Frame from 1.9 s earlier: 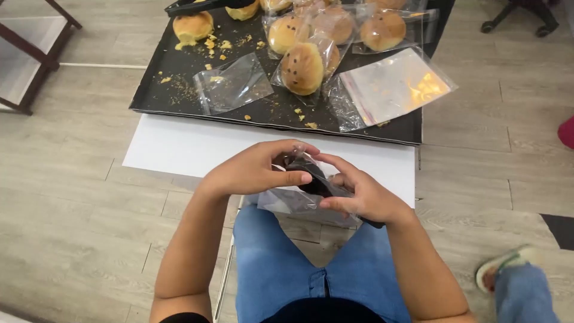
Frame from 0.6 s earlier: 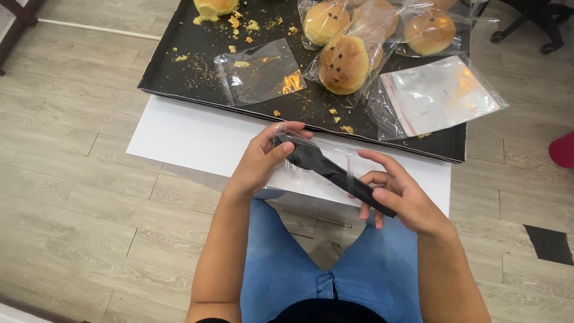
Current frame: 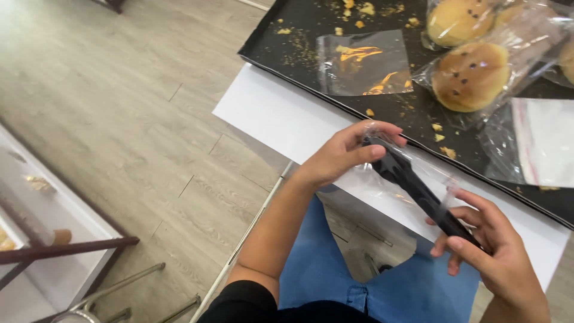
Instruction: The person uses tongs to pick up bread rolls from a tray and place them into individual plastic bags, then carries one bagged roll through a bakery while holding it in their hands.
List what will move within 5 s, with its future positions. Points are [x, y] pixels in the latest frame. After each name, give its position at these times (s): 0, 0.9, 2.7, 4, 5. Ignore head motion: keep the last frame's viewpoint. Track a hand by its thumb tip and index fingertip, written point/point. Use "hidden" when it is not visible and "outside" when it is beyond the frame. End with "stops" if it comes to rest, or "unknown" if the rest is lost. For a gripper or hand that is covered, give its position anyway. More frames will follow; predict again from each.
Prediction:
black tongs: [422, 193] [429, 191] [393, 188] [408, 183] [411, 179]
clear plastic bag: [399, 175] [405, 173] [391, 172] stops
left hand: [385, 149]/[400, 135] [390, 146]/[406, 131] [380, 144]/[390, 138] [375, 135]/[388, 119] [370, 153]/[385, 120]
right hand: [448, 236]/[452, 190] [457, 235]/[458, 188] [422, 228]/[413, 208] [428, 219]/[422, 190] [450, 197]/[410, 190]

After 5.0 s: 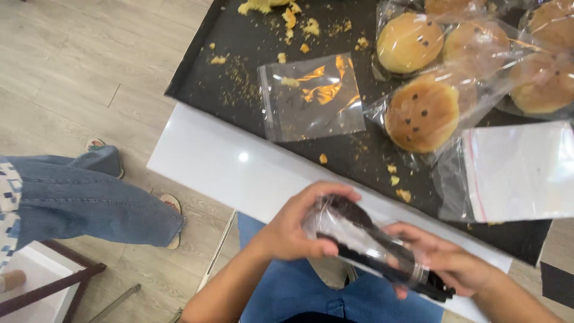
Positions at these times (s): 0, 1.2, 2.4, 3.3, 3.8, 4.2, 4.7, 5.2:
black tongs: [381, 251] [217, 258] [232, 219] [68, 138] [157, 103] [200, 152] [174, 120] [233, 85]
clear plastic bag: [359, 240] [197, 252] [162, 214] [5, 110] [100, 75] [194, 119] [128, 90] [72, 62]
black tongs: outside outside outside [289, 1] [300, 104] [302, 113] stops
left hand: [336, 250]/[350, 192] [152, 240]/[194, 200] [102, 203]/[195, 175] outside/[76, 95] [23, 28]/[131, 51] [157, 81]/[211, 67] [79, 47]/[156, 56] [7, 23]/[113, 42]
right hand: [421, 262]/[380, 236] [228, 299]/[253, 274] outside outside [294, 107]/[293, 91] [185, 178]/[235, 153] [164, 136]/[193, 148] [216, 68]/[228, 113]

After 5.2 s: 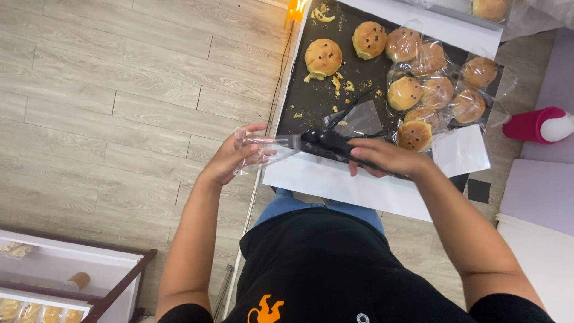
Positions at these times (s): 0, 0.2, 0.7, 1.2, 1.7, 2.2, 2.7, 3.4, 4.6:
black tongs: [350, 151] [379, 103] [354, 82] [353, 72] [335, 82] [328, 83] [329, 84] [332, 120] [330, 96]
clear plastic bag: [267, 150] [257, 166] [248, 175] [251, 177] [293, 144] [299, 157] [303, 165] [307, 178] [309, 183]
left hand: [258, 146]/[265, 127] [243, 156]/[261, 140] [230, 168]/[257, 152] [229, 171]/[258, 154] [299, 151]/[295, 130] [301, 162]/[299, 144] [303, 171]/[303, 151] [307, 184]/[309, 164] [306, 188]/[310, 170]
right hand: [350, 149]/[341, 159] [376, 95]/[377, 116] [351, 66]/[352, 87] [355, 60]/[352, 80] [347, 61]/[330, 88] [340, 64]/[330, 90] [336, 64]/[323, 88] [339, 100]/[323, 122] [327, 94]/[330, 104]

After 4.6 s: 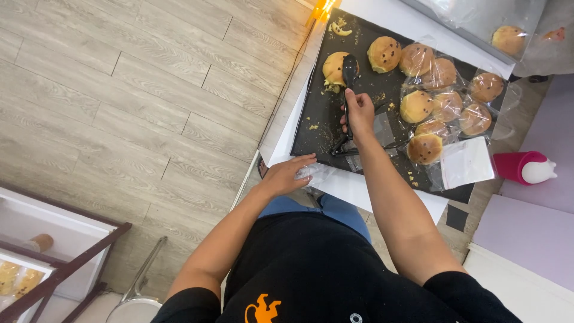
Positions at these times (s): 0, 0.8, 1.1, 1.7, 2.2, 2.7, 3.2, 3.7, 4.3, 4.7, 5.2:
black tongs: [349, 92] [367, 78] [367, 78] [375, 114] [396, 154] [417, 163] [427, 171] [391, 157] [368, 160] [380, 152] [416, 160]
clear plastic bag: [314, 174] [309, 173] [311, 171] [289, 144] [329, 115] [371, 133] [388, 140] [364, 94] [359, 106] [362, 108] [399, 114]
bread roll with chocolate chips: [339, 69] [337, 72] [340, 71] [355, 94] [390, 136] [448, 169] [470, 184] [412, 150] [389, 142] [407, 140] [458, 154]
left hand: [311, 178]/[317, 161] [308, 174]/[317, 162] [308, 173]/[317, 161] [280, 144]/[282, 132] [328, 112]/[323, 105] [381, 107]/[366, 116] [414, 115]/[387, 107] [368, 60]/[357, 56] [376, 106]/[369, 81] [372, 118]/[365, 85] [414, 132]/[387, 107]
right hand: [347, 90]/[348, 101] [368, 79]/[369, 77] [366, 85]/[370, 73] [378, 125]/[376, 113] [398, 165]/[395, 149] [424, 175]/[416, 159] [434, 182]/[425, 165] [391, 166]/[389, 152] [371, 168]/[371, 157] [384, 162]/[381, 151] [419, 170]/[412, 161]

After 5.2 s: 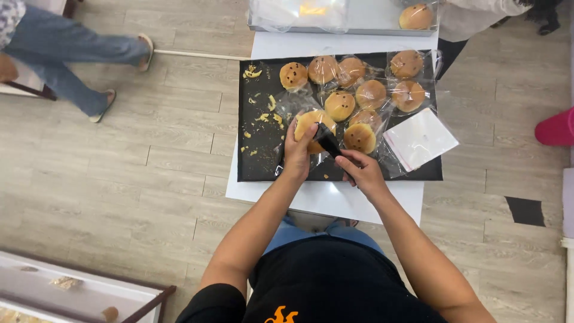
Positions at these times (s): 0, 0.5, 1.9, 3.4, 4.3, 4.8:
black tongs: [335, 151] [341, 150] [274, 150] [404, 159] [244, 176] [180, 192]
clear plastic bag: [303, 117] [305, 119] [256, 115] [261, 144] stops
bread roll with chocolate chips: [314, 130] [315, 131] [253, 118] [260, 142] stops
clear plastic bag: [305, 139] [305, 139] [305, 139] [305, 139] [305, 139] [234, 217]
left hand: [315, 126]/[299, 115] [315, 121]/[309, 120] [242, 117]/[253, 125] [280, 141]/[275, 129] [192, 226]/[208, 206] [181, 292]/[165, 233]
right hand: [337, 159]/[337, 153] [345, 159]/[344, 151] [271, 150]/[284, 162] [393, 169]/[389, 171] [239, 203]/[238, 189] [188, 219]/[183, 208]

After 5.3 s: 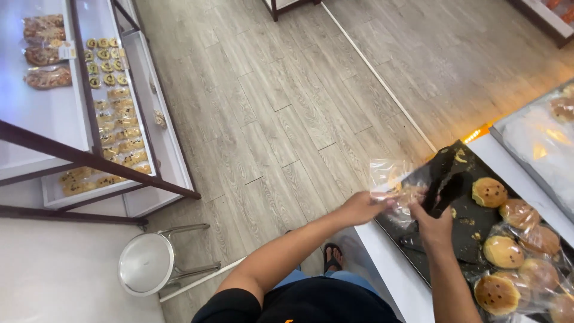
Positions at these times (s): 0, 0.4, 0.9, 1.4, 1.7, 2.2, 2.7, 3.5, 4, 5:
black tongs: [439, 193] [481, 221] [355, 192] [243, 204] [236, 195] [244, 119] [257, 76] [243, 58] [274, 65] [360, 97]
clear plastic bag: [395, 184] [331, 123] [272, 150] [207, 168] [190, 146] [196, 92] [214, 48] [240, 25] [287, 83] [346, 104]
left hand: [394, 202]/[396, 202] [350, 145]/[351, 142] [277, 169]/[277, 168] [206, 192]/[207, 183] [175, 158]/[181, 153] [186, 100]/[188, 95] [204, 50]/[204, 45] [216, 13]/[220, 13] [253, 52]/[263, 52] [363, 70]/[367, 78]
right hand: [412, 203]/[420, 197] [475, 239]/[488, 231] [360, 220]/[358, 199] [246, 208]/[247, 211] [240, 196]/[245, 212] [248, 120]/[249, 131] [261, 76]/[263, 88] [244, 59]/[240, 70] [274, 56]/[267, 77] [367, 95]/[354, 105]

